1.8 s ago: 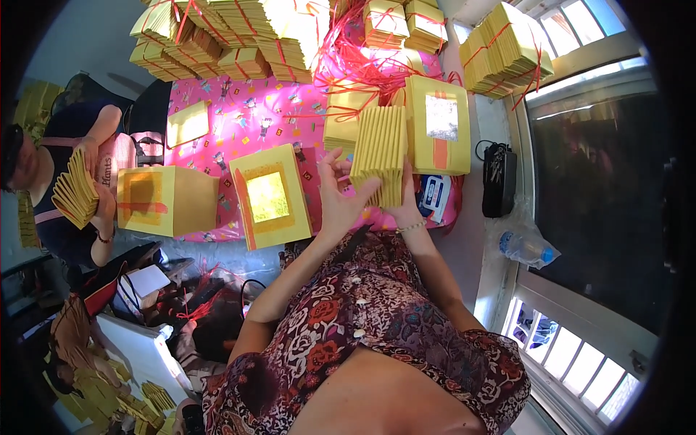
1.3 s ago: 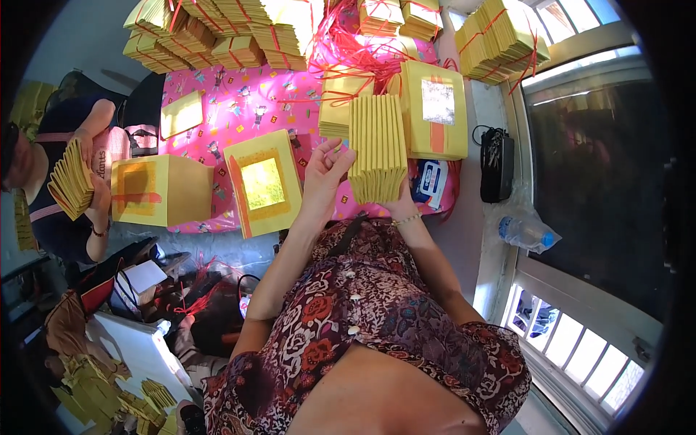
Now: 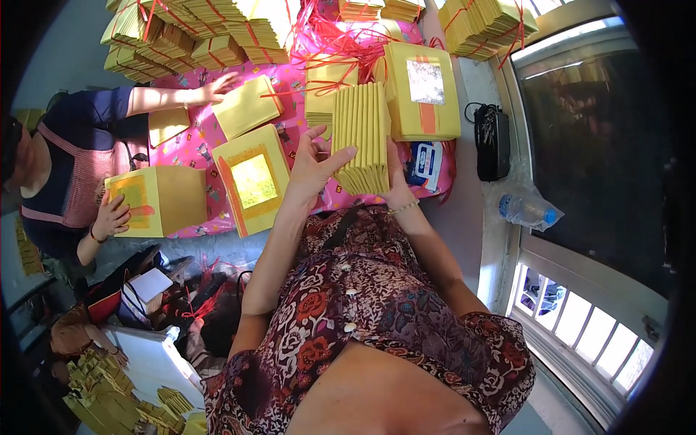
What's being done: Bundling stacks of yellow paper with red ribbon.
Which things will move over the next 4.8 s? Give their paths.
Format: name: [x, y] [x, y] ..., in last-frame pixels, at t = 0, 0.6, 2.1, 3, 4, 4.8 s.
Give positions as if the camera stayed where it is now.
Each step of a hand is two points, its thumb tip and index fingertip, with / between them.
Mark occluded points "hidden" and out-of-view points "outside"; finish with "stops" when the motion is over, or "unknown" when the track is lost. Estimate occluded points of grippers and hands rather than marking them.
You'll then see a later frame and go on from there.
thick stack of folded yellow paper: [360, 137] [357, 132] [344, 173] [334, 174] stops
stack of folded yellow paper: [247, 107] [247, 107] [247, 107] [247, 107] [239, 124] [257, 103]
left hand: [352, 150]/[324, 129] [348, 151]/[319, 126] [328, 179]/[324, 170] [314, 93]/[309, 91] [215, 135]/[221, 139] [243, 109]/[235, 106]
right hand: [390, 137]/[357, 131] [383, 133]/[350, 132] [348, 173]/[366, 160] [346, 119]/[350, 104] [248, 113]/[266, 104] [276, 94]/[281, 98]

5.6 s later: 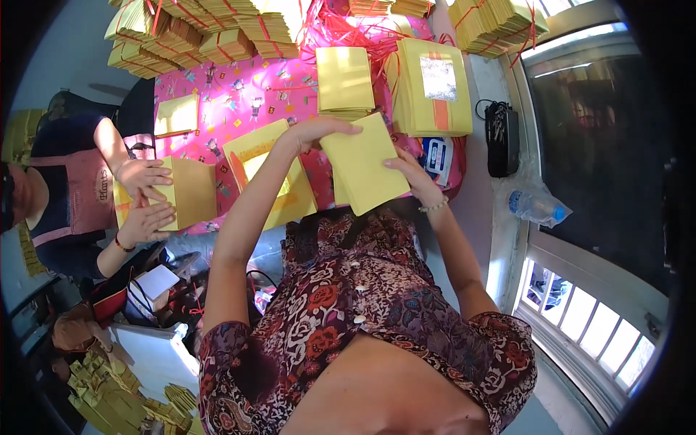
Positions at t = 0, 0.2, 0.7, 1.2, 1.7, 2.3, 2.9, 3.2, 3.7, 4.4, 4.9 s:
thick stack of folded yellow paper: [341, 191] [341, 191] [357, 162] [359, 163] [358, 163] [358, 170] [356, 172] [354, 173] [353, 174] [354, 172] [363, 172]
left hand: [357, 134]/[352, 135] [343, 114]/[348, 129] [354, 143]/[336, 131] [351, 150]/[331, 134] [320, 148]/[339, 151] [319, 162]/[337, 163] [313, 160]/[331, 159] [318, 159]/[337, 159] [316, 166]/[333, 166] [313, 159]/[334, 161] [336, 115]/[331, 92]
right hand: [382, 167]/[374, 152] [389, 162]/[375, 159] [374, 164]/[375, 153] [370, 172]/[383, 161] [379, 159]/[368, 157] [379, 166]/[366, 167] [385, 156]/[375, 155] [377, 152]/[361, 159] [382, 168]/[365, 170] [390, 154]/[382, 150] [367, 70]/[365, 58]

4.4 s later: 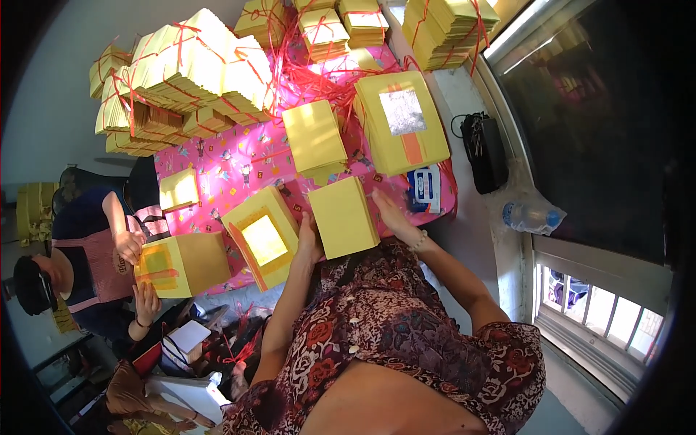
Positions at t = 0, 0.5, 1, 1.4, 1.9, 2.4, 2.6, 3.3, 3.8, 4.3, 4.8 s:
red ribbon strip: hidden hidden [303, 77] [322, 165] [337, 199] [338, 230] [341, 213] [345, 216] [347, 221] [355, 220] [359, 219]
left hand: [307, 210]/[327, 207] [315, 168]/[306, 149] [329, 175]/[320, 155] [304, 157]/[319, 150] [301, 201]/[313, 195] [281, 223]/[292, 215] [289, 222]/[298, 216] [311, 219]/[320, 214] [319, 224]/[324, 226] [321, 220]/[329, 220] [331, 219]/[343, 218]
right hand: [374, 191]/[368, 187] [333, 118]/[328, 107] [305, 94]/[307, 91] [333, 172]/[335, 168] [359, 177]/[348, 184] [358, 225]/[354, 230] [378, 199]/[371, 202] [381, 203]/[381, 210] [368, 204]/[372, 209] [373, 204]/[377, 204] [373, 205]/[371, 204]

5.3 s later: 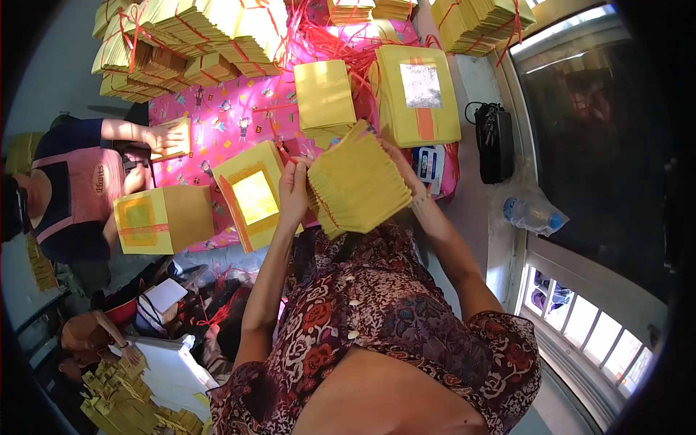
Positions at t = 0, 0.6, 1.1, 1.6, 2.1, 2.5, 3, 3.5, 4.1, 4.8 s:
thick stack of folded yellow paper: [357, 183] [353, 191] [353, 191] [353, 191] [353, 191] [353, 191] [353, 191] [353, 191] [353, 191] [344, 193]
red ribbon strip: [322, 200] [358, 181] [352, 169] [351, 187] [357, 186] [351, 185] [354, 184] [349, 192] [348, 191] [340, 194]
left hand: [299, 164]/[311, 167] [345, 208]/[348, 204] [345, 181]/[347, 180] [352, 191]/[350, 177] [352, 182]/[354, 177] [350, 192]/[355, 180] [345, 202]/[353, 195] [341, 190]/[343, 188] [328, 176]/[333, 177] [304, 162]/[301, 169]
right hand: [374, 147]/[367, 141] [363, 155]/[362, 160] [358, 165]/[364, 163] [346, 204]/[351, 201] [366, 179]/[367, 167] [361, 174]/[365, 176] [367, 171]/[370, 175] [387, 202]/[382, 209] [382, 207]/[380, 212] [373, 197]/[375, 203]

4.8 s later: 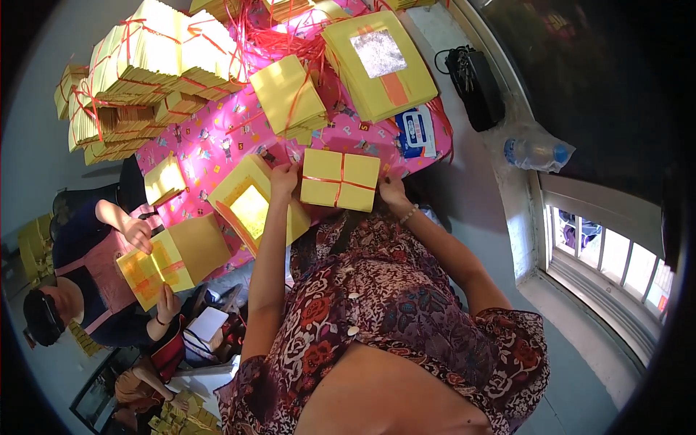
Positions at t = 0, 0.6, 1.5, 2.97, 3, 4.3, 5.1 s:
thick stack of folded yellow paper: [340, 181] [342, 185] [335, 154] [343, 163] stops
red ribbon strip: [340, 182] [342, 189] [336, 153] [362, 147] [362, 147] [360, 158] [362, 161]
left hand: [296, 161]/[296, 168] [304, 161]/[309, 161] [277, 156]/[288, 157] [371, 148]/[365, 155] [372, 148]/[365, 155] [349, 163]/[344, 161] [361, 172]/[366, 165]
right hand: [375, 176]/[379, 181] [378, 176]/[378, 179] [379, 134]/[382, 141] [377, 157]/[379, 149] [377, 156]/[380, 149] [380, 156]/[384, 157] [374, 159]/[380, 159]

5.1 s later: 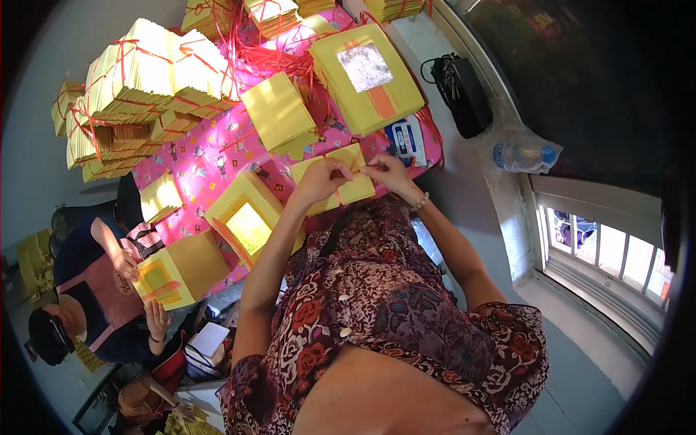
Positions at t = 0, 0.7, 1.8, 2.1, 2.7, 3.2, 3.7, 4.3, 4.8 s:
left hand: [350, 185]/[354, 177] [347, 176]/[349, 175] [356, 167]/[356, 168] [359, 176]/[361, 171] [360, 172]/[359, 166] [356, 172]/[358, 167] [342, 172]/[343, 168] [339, 176]/[339, 171] [333, 179]/[329, 174]
right hand: [363, 171]/[369, 171] [369, 167]/[376, 169] [358, 186]/[360, 182] [362, 181]/[363, 176] [367, 171]/[371, 165] [367, 173]/[370, 167] [382, 163]/[382, 159] [377, 165]/[383, 162] [385, 165]/[391, 163]

